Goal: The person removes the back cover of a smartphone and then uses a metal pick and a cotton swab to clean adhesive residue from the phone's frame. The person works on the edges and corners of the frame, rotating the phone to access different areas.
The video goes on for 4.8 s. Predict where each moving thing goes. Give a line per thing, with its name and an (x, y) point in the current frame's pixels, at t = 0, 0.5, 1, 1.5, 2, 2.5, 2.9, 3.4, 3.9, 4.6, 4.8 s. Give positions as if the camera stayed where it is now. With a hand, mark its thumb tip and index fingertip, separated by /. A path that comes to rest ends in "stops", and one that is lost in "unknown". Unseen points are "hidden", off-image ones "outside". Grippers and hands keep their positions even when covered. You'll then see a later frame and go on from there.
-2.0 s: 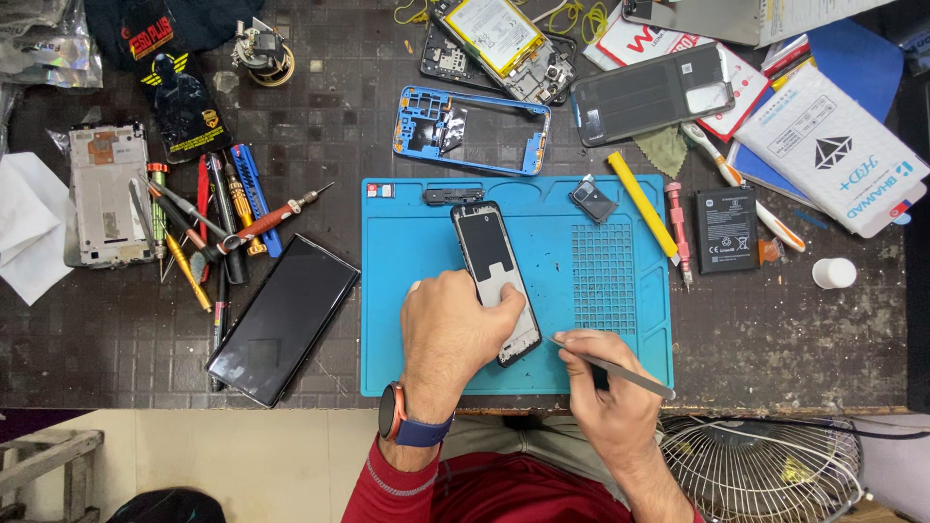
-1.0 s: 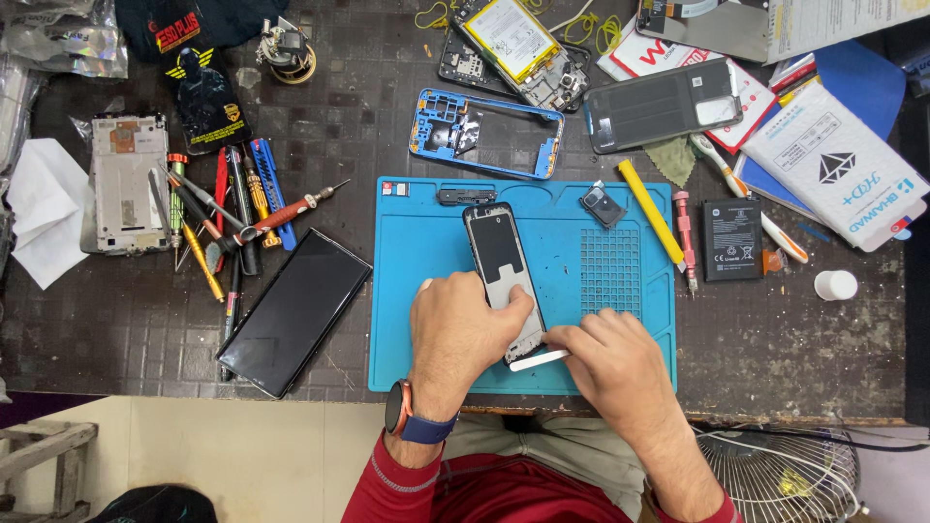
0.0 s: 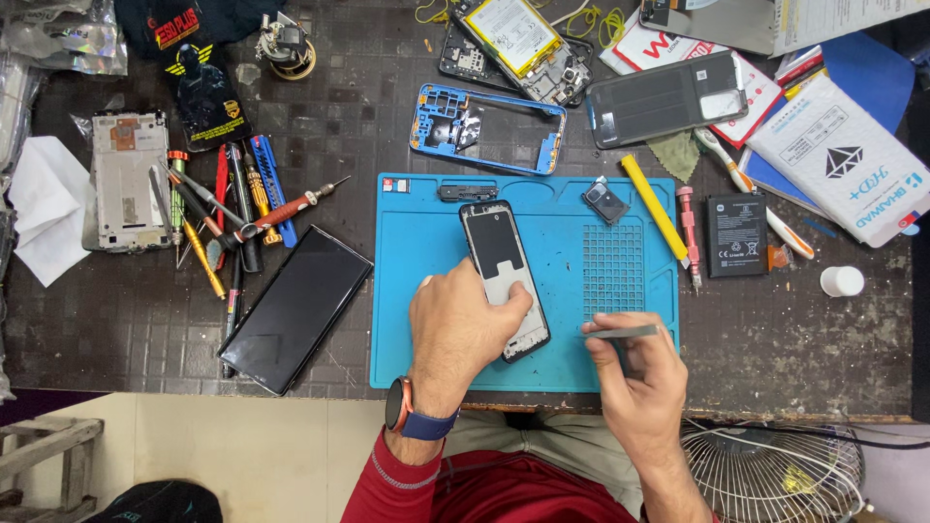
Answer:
metal tweezers: (613, 333) (620, 359) (592, 389) (594, 379) (596, 396) (586, 396) (588, 388) (582, 390) (585, 395) (586, 384) (576, 358)
right hand: (594, 339)/(600, 320) (584, 347)/(600, 336) (563, 358)/(573, 357) (566, 357)/(576, 354) (570, 366)/(579, 367) (562, 364)/(571, 363) (562, 357)/(568, 357) (560, 361)/(565, 357) (559, 357)/(564, 353) (554, 339)/(559, 337) (550, 326)/(557, 324)

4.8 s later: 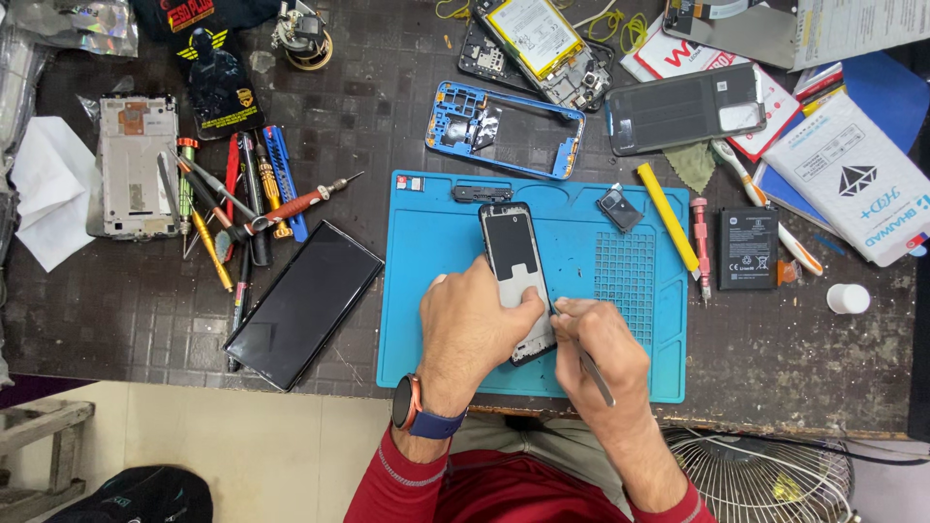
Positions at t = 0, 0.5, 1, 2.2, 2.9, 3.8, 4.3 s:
black and silver phone frame: (517, 283) (529, 313) (526, 310) (522, 303) stops
metal tweezers: (586, 359) (644, 366) (615, 378) (601, 383) (598, 383) (593, 338) (589, 294)
left hand: (534, 293)/(509, 288) (541, 311)/(519, 308) (530, 294)/(519, 296) stops
right hand: (560, 326)/(568, 325) (598, 356)/(602, 345) (587, 355)/(597, 345) (572, 350)/(585, 347) (568, 347)/(580, 343) (566, 313)/(575, 309) (564, 275)/(574, 272)

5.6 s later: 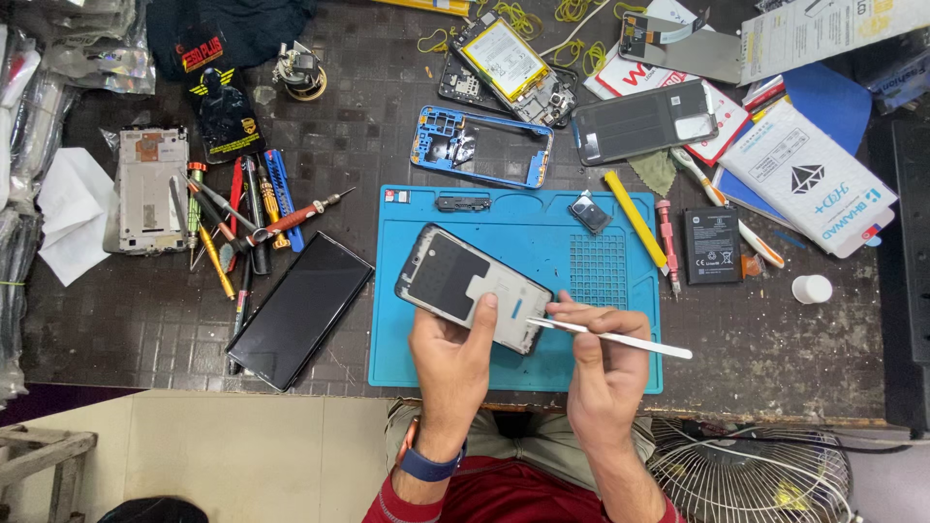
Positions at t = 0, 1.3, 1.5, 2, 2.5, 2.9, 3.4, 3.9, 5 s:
black and silver phone frame: (474, 288) (524, 261) (525, 262) (525, 258) (524, 259) (521, 258) (521, 260) (522, 261) (524, 277)
metal tweezers: (609, 337) (651, 328) (638, 325) (625, 318) (625, 321) (619, 339) (634, 323) (610, 365) (607, 383)
left hand: (487, 300)/(473, 286) (527, 241)/(531, 233) (529, 238)/(526, 232) (530, 239)/(530, 236) (529, 239)/(530, 233) (527, 240)/(528, 233) (529, 239)/(528, 241) (530, 239)/(526, 244) (535, 261)/(531, 255)
right hand: (581, 332)/(592, 324) (613, 332)/(625, 320) (604, 331)/(615, 317) (591, 321)/(602, 314) (588, 324)/(603, 315) (582, 331)/(599, 325) (597, 320)/(607, 316) (583, 338)/(590, 332) (573, 352)/(582, 350)

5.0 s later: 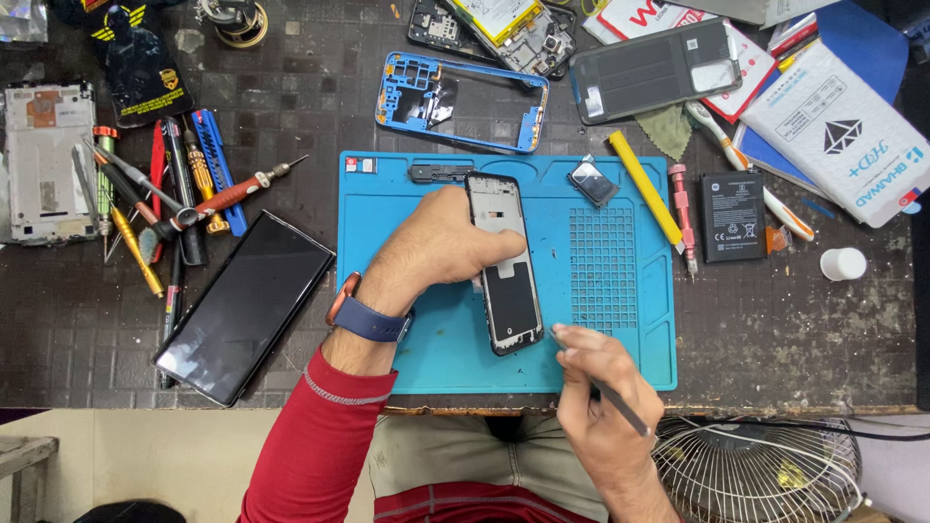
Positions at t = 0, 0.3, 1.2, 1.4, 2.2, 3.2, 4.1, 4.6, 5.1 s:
black and silver phone frame: (504, 263) (503, 262) (506, 262) (505, 261) (492, 287) (500, 279) (512, 282) stops
metal tweezers: (604, 388) (609, 375) (617, 338) (618, 330) (584, 341) (596, 335) (603, 325) (592, 326) (592, 331)
left hand: (517, 243)/(512, 236) (517, 243)/(509, 236) (514, 245)/(511, 233) (511, 245)/(509, 238) (505, 271)/(497, 260) (513, 214)/(481, 179) (528, 242)/(512, 188) stops
right hand: (564, 350)/(574, 350) (566, 339)/(579, 339) (572, 320)/(589, 319) (569, 316)/(584, 312) (546, 316)/(562, 321) (559, 309)/(573, 316) (567, 299)/(576, 309) (559, 299)/(569, 309) (560, 302)/(569, 313)

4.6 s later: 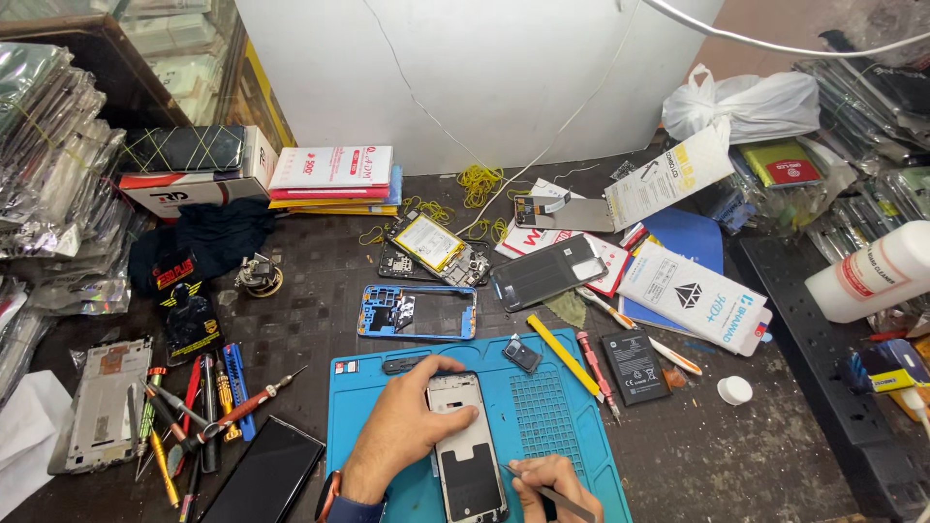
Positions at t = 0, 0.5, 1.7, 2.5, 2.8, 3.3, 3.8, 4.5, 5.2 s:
black and silver phone frame: (466, 446) (466, 449) (469, 459) (468, 460) stops
metal tweezers: (554, 495) (554, 500) (550, 507) (547, 493) (534, 442) (534, 418) (518, 368) stops
left hand: (472, 414)/(462, 375) (473, 415)/(460, 379) (476, 424)/(461, 388) stops
right hand: (521, 472)/(530, 482) (521, 475)/(531, 485) (516, 483)/(528, 482) (513, 477)/(525, 474) (504, 434)/(517, 432) (499, 422)/(510, 418) (499, 398)/(500, 394) (493, 403)/(495, 401) (491, 407)/(492, 405)

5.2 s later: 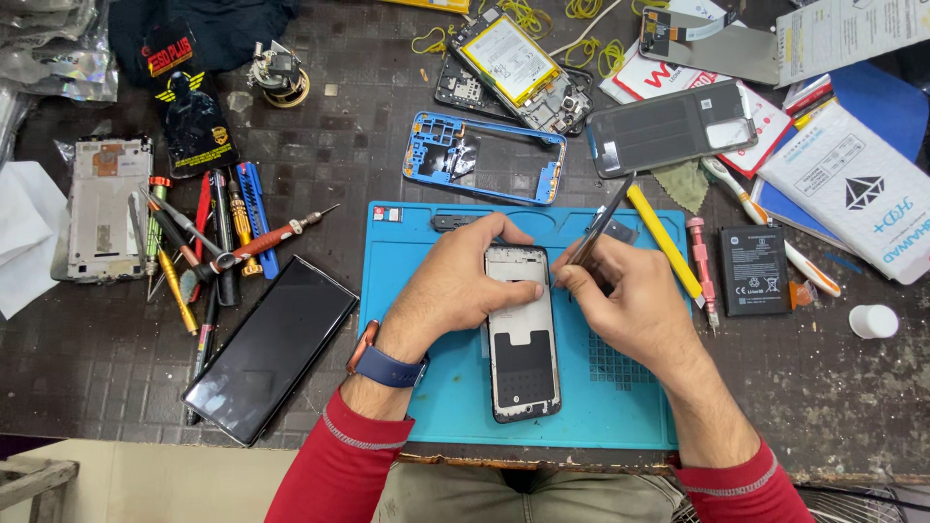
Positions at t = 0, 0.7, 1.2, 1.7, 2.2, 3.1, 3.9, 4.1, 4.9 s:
black and silver phone frame: (522, 331) (524, 329) (521, 330) (522, 328) (520, 329) (523, 329) (530, 313) (531, 310) (516, 348)
metal tweezers: (597, 227) (594, 247) (603, 272) (607, 279) (606, 300) (827, 297) (820, 308) stops
white and orange toothbrush: (769, 224) (769, 224) (769, 224) (769, 224) (769, 224) (769, 224) (766, 208) (795, 156) (763, 388)
dark grey phone back cover: (670, 128) (670, 128) (670, 128) (670, 128) (670, 128) (670, 128) (670, 128) (674, 107) (680, 121)
left hand: (538, 290)/(523, 248) (540, 289)/(524, 247) (539, 288)/(526, 247) (539, 291)/(525, 249) (538, 290)/(524, 248) (539, 293)/(526, 246) (556, 282)/(558, 270) (555, 280)/(560, 267) (526, 305)/(517, 257)
right hand: (562, 270)/(561, 266) (563, 297)/(565, 292) (565, 313)/(566, 304) (565, 320)/(566, 311) (570, 343)/(568, 334) (799, 324)/(817, 335) (734, 187)/(752, 190) (781, 158)/(800, 161) (730, 379)/(755, 341)

